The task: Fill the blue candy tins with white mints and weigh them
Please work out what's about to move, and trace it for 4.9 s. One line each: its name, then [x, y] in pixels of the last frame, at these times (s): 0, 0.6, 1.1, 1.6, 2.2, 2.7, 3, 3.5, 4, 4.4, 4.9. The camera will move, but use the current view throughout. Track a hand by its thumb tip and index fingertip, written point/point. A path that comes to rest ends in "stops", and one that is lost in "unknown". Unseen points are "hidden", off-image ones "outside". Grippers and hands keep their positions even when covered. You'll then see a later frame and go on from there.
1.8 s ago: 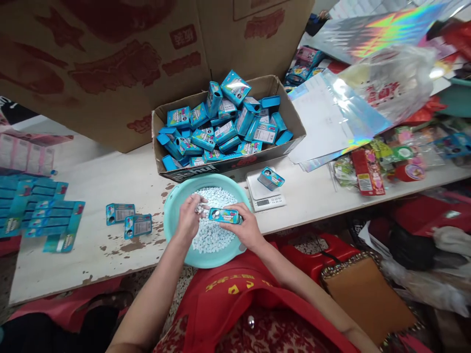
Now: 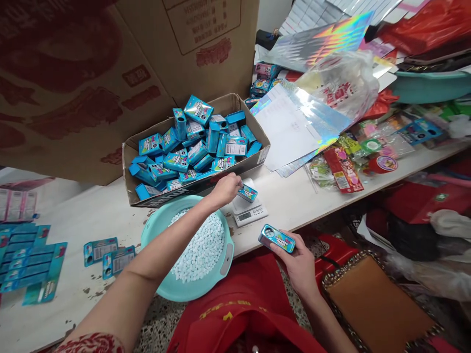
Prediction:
blue candy tin: [247, 193] [247, 193] [247, 193] [247, 193] [246, 192] [150, 218] [123, 233] [131, 232] stops
blue candy tin: [277, 239] [286, 239] [287, 241] [282, 235] [280, 230] [245, 195] [244, 194] [244, 194] [243, 192] [241, 210] [209, 239]
left hand: [237, 187]/[241, 190] [232, 200]/[234, 202] [237, 205]/[238, 207] [239, 187]/[236, 189] [231, 198]/[239, 187] [149, 223]/[140, 217] [126, 234]/[115, 242] [132, 228]/[127, 228] [206, 215]/[210, 215] [223, 248]/[223, 249] [168, 222]/[175, 232]
right hand: [273, 243]/[278, 232] [283, 241]/[288, 231] [283, 243]/[288, 233] [278, 236]/[283, 228] [274, 233]/[280, 224] [240, 199]/[246, 189] [264, 201]/[270, 193] [267, 209]/[270, 205] [240, 198]/[247, 191] [237, 218]/[245, 208] [210, 247]/[211, 236]

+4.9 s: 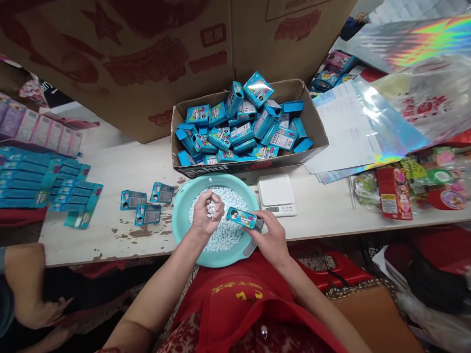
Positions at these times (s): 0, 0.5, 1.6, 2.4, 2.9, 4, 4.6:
blue candy tin: [242, 218] [239, 218] [285, 188] [282, 187] [284, 187] [282, 192] [280, 190]
left hand: [213, 190]/[217, 202] [215, 183]/[220, 203] [226, 215]/[226, 208] [230, 217]/[231, 214] [231, 218]/[232, 216] [234, 214]/[235, 209] [232, 215]/[232, 209]
right hand: [246, 225]/[250, 215] [240, 222]/[241, 212] [285, 193]/[294, 188] [305, 209]/[312, 207] [281, 191]/[290, 185] [279, 197]/[288, 189] [304, 204]/[307, 200]

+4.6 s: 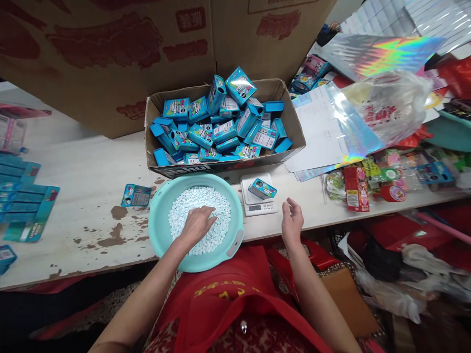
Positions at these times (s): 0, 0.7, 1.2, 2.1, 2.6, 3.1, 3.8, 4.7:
blue candy tin: [137, 195] [137, 195] [137, 195] [137, 195] [137, 195] [137, 195] [137, 195] [114, 196]
blue candy tin: [262, 189] [262, 189] [262, 189] [262, 189] [262, 189] [266, 192] [84, 217] [84, 218]
blue candy tin: [266, 137] [266, 137] [266, 137] [266, 137] [266, 137] [266, 137] [266, 137] [269, 115]
left hand: [215, 217]/[216, 210] [222, 205]/[222, 200] [207, 237]/[209, 235] [201, 219]/[202, 220] [256, 182]/[262, 183] [263, 196]/[264, 189] [78, 214]/[62, 218] [128, 195]/[113, 186]
right hand: [284, 203]/[287, 199] [282, 223]/[282, 220] [280, 217]/[281, 214] [280, 215]/[280, 214] [286, 217]/[285, 215] [282, 215]/[283, 213] [275, 216]/[277, 213] [272, 107]/[272, 112]

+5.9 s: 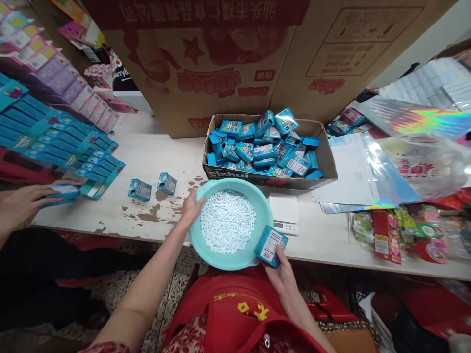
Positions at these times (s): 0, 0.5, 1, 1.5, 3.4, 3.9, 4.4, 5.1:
blue candy tin: [271, 246] [260, 230] [266, 218] [265, 225] [315, 279] [342, 333] [317, 313] [283, 229]
teal basin of white mints: [230, 224] [218, 232] [226, 219] stops
left hand: [205, 199]/[202, 196] [189, 227]/[182, 224] [197, 205]/[193, 202] [243, 212]/[243, 202] unknown
right hand: [275, 245]/[272, 240] [274, 233]/[270, 227] [271, 216]/[269, 214] [271, 221]/[268, 218] [348, 309]/[343, 293] outside [356, 329]/[342, 317] [287, 228]/[289, 221]

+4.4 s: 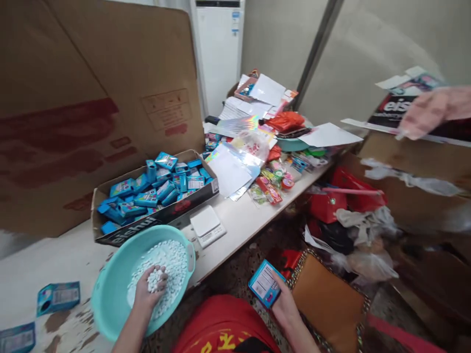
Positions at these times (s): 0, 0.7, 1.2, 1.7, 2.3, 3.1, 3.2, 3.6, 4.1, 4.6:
blue candy tin: [266, 283] [197, 240] [166, 251] [162, 254] [157, 252] [158, 251] [159, 246] [167, 248] [164, 252] [161, 267]
left hand: [158, 266]/[156, 268] [150, 265]/[151, 266] [118, 251]/[125, 252] [113, 248]/[127, 252] [112, 246]/[125, 248] [105, 264]/[119, 263] [112, 270]/[124, 272] [188, 256]/[183, 259] [136, 277]/[142, 281] [112, 274]/[115, 276]
right hand: [269, 271]/[266, 270] [185, 241]/[192, 233] [160, 259]/[159, 248] [159, 259]/[154, 251] [155, 256]/[148, 250] [153, 256]/[150, 245] [153, 252]/[151, 242] [161, 251]/[161, 244] [158, 254]/[156, 247] [160, 271]/[152, 266]

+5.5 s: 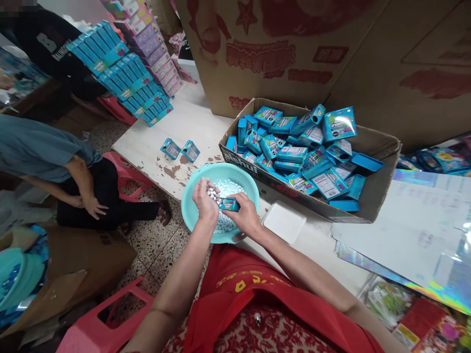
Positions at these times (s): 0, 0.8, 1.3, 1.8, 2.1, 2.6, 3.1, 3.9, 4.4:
blue candy tin: [229, 204] [274, 214] [289, 213] stops
blue candy tin: [315, 162] [315, 162] [315, 162] [319, 161] [330, 176] [235, 200] [232, 201] stops
left hand: [204, 174]/[209, 179] [221, 202]/[216, 195] [247, 209]/[243, 210] [240, 211]/[236, 209] [223, 193]/[227, 197] [221, 194]/[224, 196] [225, 197]/[224, 202] [214, 181]/[215, 187] [213, 179]/[212, 184]
right hand: [223, 208]/[225, 198] [270, 218]/[277, 206] [311, 191]/[331, 180] [326, 158]/[335, 157] [344, 176]/[339, 176] [240, 199]/[246, 186] [230, 208]/[234, 192] [228, 213]/[229, 201] [227, 211]/[228, 199]

